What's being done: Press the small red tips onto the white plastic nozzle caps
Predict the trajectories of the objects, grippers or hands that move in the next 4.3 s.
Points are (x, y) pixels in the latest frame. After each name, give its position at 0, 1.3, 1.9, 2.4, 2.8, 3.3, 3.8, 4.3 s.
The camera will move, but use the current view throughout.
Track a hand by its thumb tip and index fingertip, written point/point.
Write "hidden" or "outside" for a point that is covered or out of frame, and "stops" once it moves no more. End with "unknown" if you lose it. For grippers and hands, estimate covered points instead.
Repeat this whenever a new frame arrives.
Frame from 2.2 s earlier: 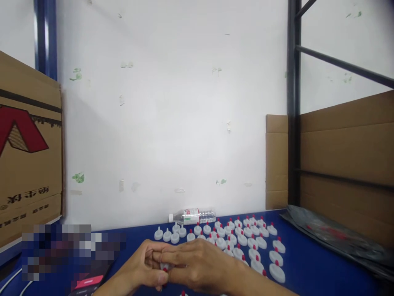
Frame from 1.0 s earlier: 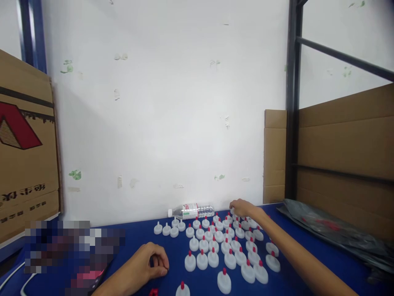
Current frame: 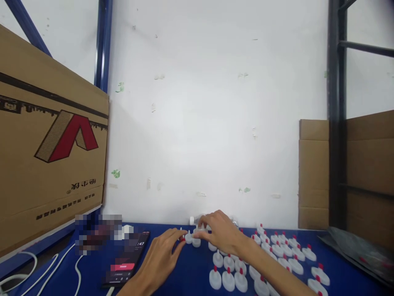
white plastic nozzle cap: (202, 233) (189, 240) (203, 229) (209, 229) hidden hidden hidden hidden
left hand: (185, 241)/(191, 235) (187, 242)/(185, 262) (188, 271)/(186, 271) outside/(187, 294) outside/(187, 295) (182, 294)/(185, 289) outside outside/(184, 285)
right hand: (195, 231)/(200, 231) (204, 250)/(179, 232) (203, 237)/(191, 224) (208, 225)/(203, 223) (216, 230)/(206, 229) (200, 238)/(193, 236) (201, 243)/(191, 238) (198, 247)/(197, 252)

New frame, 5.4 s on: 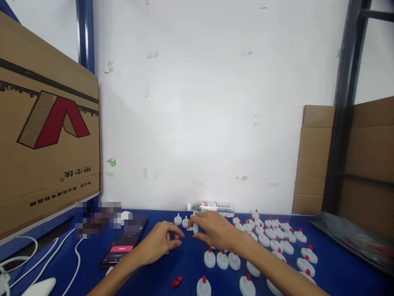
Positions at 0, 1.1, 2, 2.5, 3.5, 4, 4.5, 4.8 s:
white plastic nozzle cap: (196, 229) (191, 235) (187, 223) (190, 225) (191, 231) (196, 226) (197, 253) (198, 246)
small red tip: hidden hidden (183, 227) (185, 228) (184, 235) (191, 227) (195, 243) hidden
left hand: (183, 242)/(183, 241) (188, 234)/(186, 246) (186, 228)/(185, 236) (186, 225)/(183, 242) (189, 229)/(180, 249) (179, 220)/(176, 233) (171, 230)/(177, 212) (174, 228)/(177, 218)
right hand: (196, 238)/(189, 228) (191, 243)/(185, 237) (189, 243)/(185, 219) (189, 235)/(187, 225) (188, 244)/(188, 231) (194, 233)/(191, 227) (192, 256)/(194, 246) (183, 268)/(184, 261)

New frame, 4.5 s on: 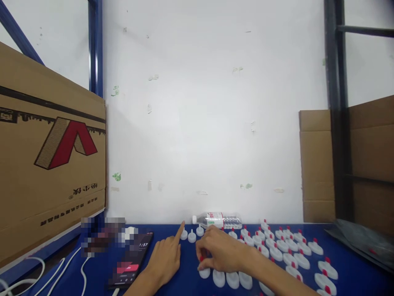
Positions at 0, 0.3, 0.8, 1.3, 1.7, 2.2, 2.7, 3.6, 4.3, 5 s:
white plastic nozzle cap: (204, 271) (206, 263) stops
white plastic nozzle cap: (183, 235) (181, 241) (177, 247) (179, 239) (186, 237) (191, 236) (194, 238) (194, 235) (175, 246) (178, 246)
small red tip: hidden hidden hidden (183, 269) (197, 232) (197, 230) (193, 234) (186, 239) (178, 240) (177, 239)
left hand: (177, 245)/(182, 226) (179, 244)/(182, 232) (177, 250)/(181, 237) (179, 241)/(185, 230) (187, 241)/(192, 225) (195, 239)/(196, 228) (202, 243)/(203, 230) (184, 241)/(187, 238) (177, 241)/(181, 243) (181, 245)/(181, 247)
right hand: (199, 274)/(201, 263) (191, 288)/(191, 280) outside (188, 275)/(183, 276) (197, 234)/(194, 222) (198, 236)/(195, 227) (210, 237)/(198, 235) (194, 236)/(191, 234) outside (198, 250)/(198, 254)

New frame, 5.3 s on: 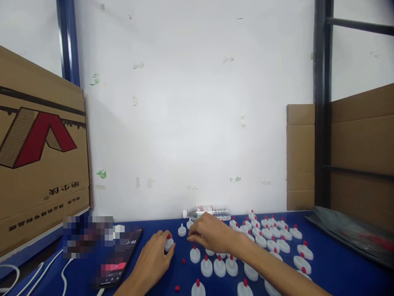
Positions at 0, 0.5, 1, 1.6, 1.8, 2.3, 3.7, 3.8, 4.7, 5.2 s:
white plastic nozzle cap: (182, 231) (182, 231) (183, 231) (192, 238) (192, 238) (185, 237) (175, 258) stops
white plastic nozzle cap: (190, 224) hidden hidden hidden hidden hidden (188, 232) (188, 232) (188, 225) (180, 222)
small red tip: (183, 261) (183, 261) (183, 250) (182, 238) (185, 240) (180, 237) (175, 249) stops
small red tip: (177, 288) (177, 288) (177, 288) (177, 288) (177, 288) (177, 288) (178, 289) (180, 288) (172, 228) (175, 221)
left hand: (170, 243)/(172, 243) (170, 232)/(179, 234) (184, 262)/(187, 267) (179, 237)/(185, 238) (182, 240)/(188, 242) (182, 232)/(187, 246) (179, 294)/(180, 290) (180, 295)/(184, 291) (170, 231)/(175, 227) (168, 228)/(179, 223)
right hand: (190, 239)/(192, 242) (183, 236)/(185, 234) (177, 232)/(183, 240) (194, 250)/(186, 241) (193, 249)/(186, 238) (207, 246)/(188, 246) (192, 228)/(184, 231) (190, 228)/(184, 229) (187, 236)/(179, 225) (182, 229)/(177, 227)

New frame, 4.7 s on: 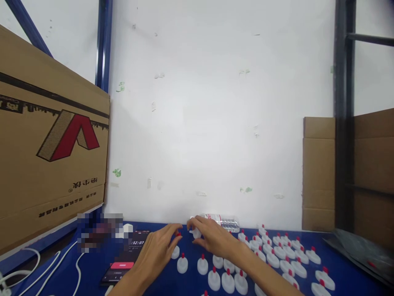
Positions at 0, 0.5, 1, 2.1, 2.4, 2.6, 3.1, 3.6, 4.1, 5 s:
white plastic nozzle cap: (196, 232) (189, 227) (184, 229) (202, 243) (204, 249) stops
white plastic nozzle cap: hidden hidden hidden hidden hidden hidden (230, 238) (230, 238) (210, 244) (198, 236)
small red tip: (180, 233) (184, 226) hidden hidden hidden (204, 240) stops
left hand: (179, 235)/(183, 232) (177, 231)/(187, 228) (179, 229)/(182, 243) (176, 239)/(184, 235) (175, 235)/(183, 233) (180, 244)/(186, 245) outside (187, 254)/(190, 260) (189, 249)/(194, 254) (190, 243)/(195, 241)
right hand: (195, 242)/(188, 230) (191, 234)/(186, 232) (196, 234)/(193, 243) (195, 248)/(193, 244) (198, 240)/(196, 240) (208, 228)/(208, 228) (236, 211)/(241, 213) (227, 233)/(230, 231) (212, 243)/(210, 242) (197, 243)/(185, 226)

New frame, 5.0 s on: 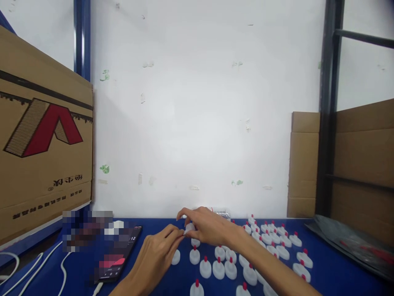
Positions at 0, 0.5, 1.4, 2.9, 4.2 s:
white plastic nozzle cap: (190, 229) (184, 226) (178, 230) (204, 226) hidden
left hand: (182, 236)/(187, 234) (180, 234)/(181, 237) (180, 239)/(185, 225) (182, 247)/(185, 228) (185, 255)/(188, 232)
right hand: (189, 237)/(177, 220) (188, 239)/(171, 210) (173, 261)/(162, 216) (203, 229)/(204, 228) (271, 216)/(262, 225)

